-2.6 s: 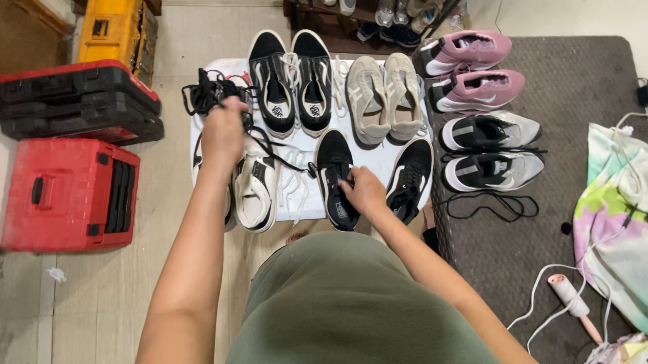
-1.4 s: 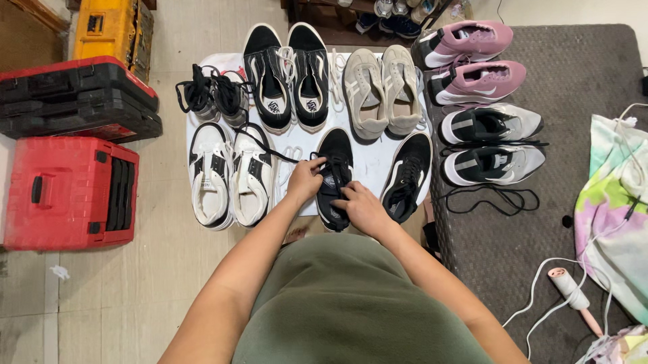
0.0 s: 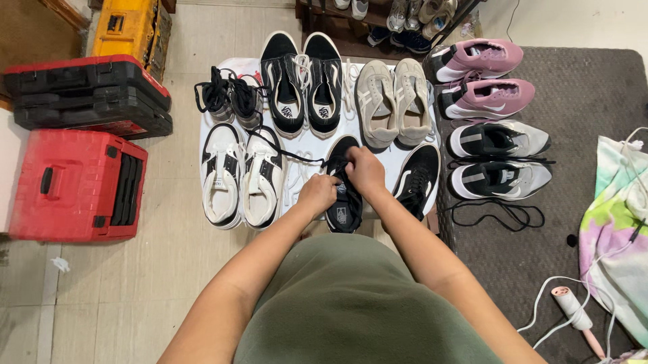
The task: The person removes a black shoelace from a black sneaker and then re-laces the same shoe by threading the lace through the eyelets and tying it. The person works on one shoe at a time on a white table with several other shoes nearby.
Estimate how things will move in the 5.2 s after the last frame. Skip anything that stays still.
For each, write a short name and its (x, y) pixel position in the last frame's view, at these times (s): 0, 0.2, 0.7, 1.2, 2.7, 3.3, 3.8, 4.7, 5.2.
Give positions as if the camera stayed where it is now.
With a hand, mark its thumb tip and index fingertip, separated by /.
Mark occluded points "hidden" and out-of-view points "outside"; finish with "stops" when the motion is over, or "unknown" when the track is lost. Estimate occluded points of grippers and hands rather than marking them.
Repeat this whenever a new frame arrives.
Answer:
black shoelace: (304, 159) (304, 159) (309, 147) (332, 154) (398, 156) (399, 170) (371, 184) (364, 177) (327, 153)
left hand: (333, 187)/(338, 183) (332, 186)/(338, 183) (332, 186)/(338, 182) (335, 186)/(338, 185) (329, 181)/(333, 181) (333, 182)/(337, 180) (342, 160)/(345, 158) (342, 162)/(347, 160) (289, 94)/(286, 98)
right hand: (350, 164)/(350, 159) (348, 167)/(344, 166) (360, 165)/(356, 153) (352, 159)/(369, 153) (470, 126)/(480, 100) (464, 138)/(456, 134) (387, 194)/(396, 191) (358, 194)/(355, 183) (359, 195)/(355, 184)

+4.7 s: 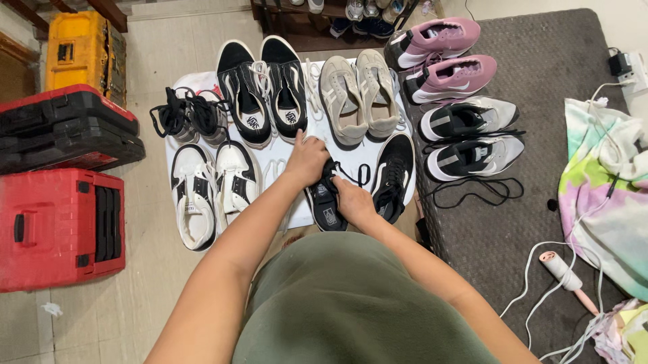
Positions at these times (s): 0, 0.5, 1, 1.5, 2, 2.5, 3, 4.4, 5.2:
black shoelace: (342, 174) (298, 157) (292, 162) (287, 136) (282, 162) (294, 168) (380, 160) (364, 194) (338, 123)
left hand: (319, 162)/(324, 159) (251, 102)/(249, 106) (318, 158)/(318, 157) (224, 71)/(225, 80) (296, 177)/(289, 166) (315, 183)/(304, 177) (309, 178)/(303, 177) (314, 154)/(306, 152) (289, 100)/(307, 114)
right hand: (338, 192)/(334, 181) (339, 193)/(334, 182) (331, 193)/(333, 182) (333, 192)/(332, 179) (320, 180)/(317, 175) (330, 159)/(329, 162) (516, 101)/(519, 108) (376, 181)/(393, 165) (412, 119)/(412, 126)

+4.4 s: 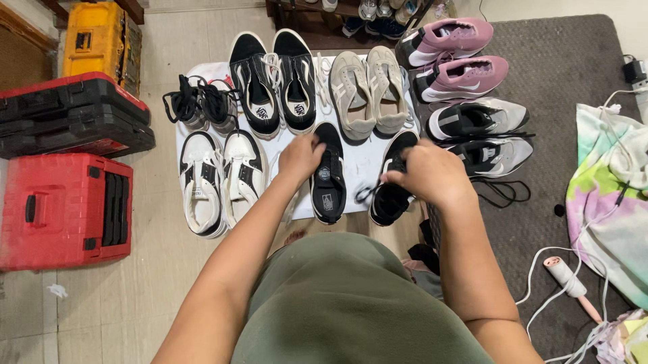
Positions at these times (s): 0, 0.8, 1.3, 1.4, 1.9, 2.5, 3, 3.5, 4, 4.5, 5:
black sneaker with white stripe: (327, 174) (327, 176) (327, 176) (327, 176) (327, 176) (327, 176) (325, 173) (333, 183) (349, 182) (391, 183) (407, 185)
black sneaker with white stripe: (395, 179) (395, 179) (395, 179) (395, 179) (395, 179) (395, 179) (395, 179) (395, 179) (406, 178) (438, 179) (440, 180)
black shoelace: (373, 189) (349, 119) (344, 126) (354, 127) (348, 142) (340, 181) (366, 155) (360, 170) (387, 170) stops
left hand: (324, 148)/(316, 146) (302, 92)/(319, 107) (293, 80)/(310, 88) (298, 99)/(311, 98) (336, 153)/(342, 170) (320, 132)/(325, 144) (323, 179)/(301, 152) (329, 199)/(315, 165) (336, 198)/(325, 166) (368, 203)/(354, 172) (378, 201)/(366, 174)
right hand: (385, 176)/(402, 160) (423, 117)/(423, 124) (354, 125)/(352, 139) (386, 113)/(373, 132) (366, 99)/(350, 105) (348, 172)/(352, 157) (364, 168)/(362, 161) (361, 177)/(373, 164) (407, 195)/(420, 168) (445, 195)/(444, 167) (445, 193)/(441, 166)

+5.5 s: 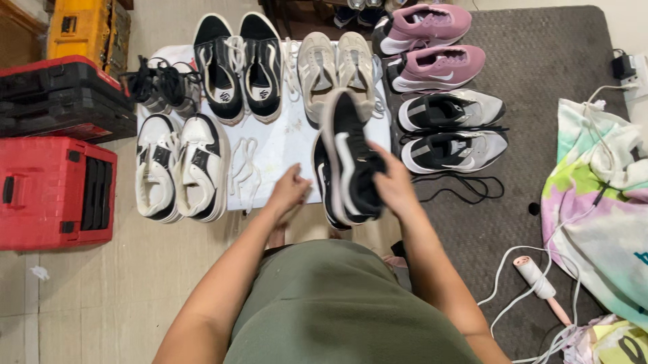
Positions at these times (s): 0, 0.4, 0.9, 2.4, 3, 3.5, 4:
black sneaker with white stripe: (326, 182) (326, 182) (313, 173) (323, 174) stops
black sneaker with white stripe: (350, 158) (280, 164) (274, 169) stops
black shoelace: (362, 157) (362, 157) (362, 157) (305, 165) (310, 149) (253, 148) (292, 166)
left hand: (311, 185)/(299, 164) (254, 171)/(249, 154) (273, 193)/(275, 169) (280, 175)/(282, 170) (287, 168)/(283, 168) (203, 103)/(216, 115) (280, 184)/(277, 160)
right hand: (381, 178)/(369, 143) (302, 177)/(293, 148) (306, 187)/(304, 160) (306, 147)/(306, 139) (328, 121)/(332, 106) (286, 177)/(286, 165) (291, 165)/(293, 157)

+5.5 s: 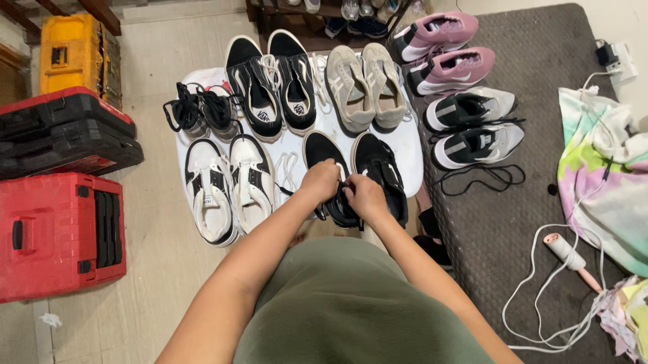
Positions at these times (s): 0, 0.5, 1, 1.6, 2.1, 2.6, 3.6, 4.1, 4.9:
black shoelace: (322, 187) (329, 179) (311, 173) (309, 181) (307, 170) (317, 173) (327, 174) stops
left hand: (334, 181)/(335, 179) (324, 176)/(323, 169) (296, 124)/(297, 131) (270, 107)/(277, 119) (326, 196)/(318, 182) (327, 194)/(316, 188) (323, 198)/(315, 195) (325, 194)/(317, 191) (327, 185)/(330, 179)
right hand: (344, 190)/(348, 184) (344, 188)/(347, 182) (344, 189)/(347, 184) (343, 191)/(344, 183) (331, 179)/(333, 176) (332, 176)/(327, 155) (344, 136)/(344, 108) (374, 158)/(381, 128) (352, 194)/(340, 181)

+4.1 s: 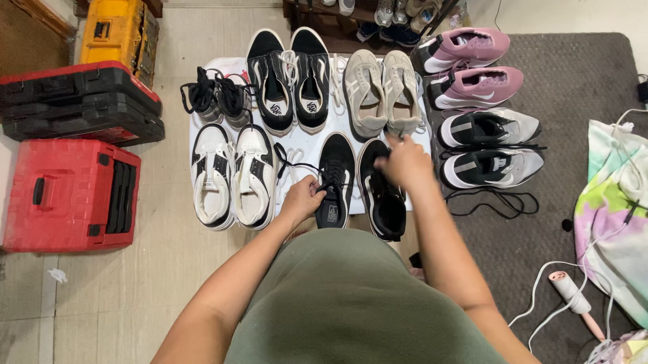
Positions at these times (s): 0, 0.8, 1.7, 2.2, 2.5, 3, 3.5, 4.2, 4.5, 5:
black shoelace: (322, 176) (326, 174) (327, 176) (329, 173) (329, 174) (329, 171) (312, 163) (318, 152) (338, 164) (337, 166)
left hand: (324, 193)/(317, 189) (327, 185)/(330, 179) (334, 176)/(339, 173) (330, 176)/(333, 174) (331, 171)/(333, 170) (335, 171)/(335, 162) (322, 99)/(309, 94) (299, 151)/(292, 141) (332, 177)/(327, 177) (332, 175)/(328, 177)
right hand: (377, 164)/(388, 134) (350, 197)/(340, 183) (357, 193)/(353, 186) (345, 193)/(340, 185) (344, 193)/(339, 185) (344, 193)/(340, 185) (346, 194)/(343, 187) (341, 154)/(344, 155) (382, 133)/(389, 124) (356, 202)/(353, 194)

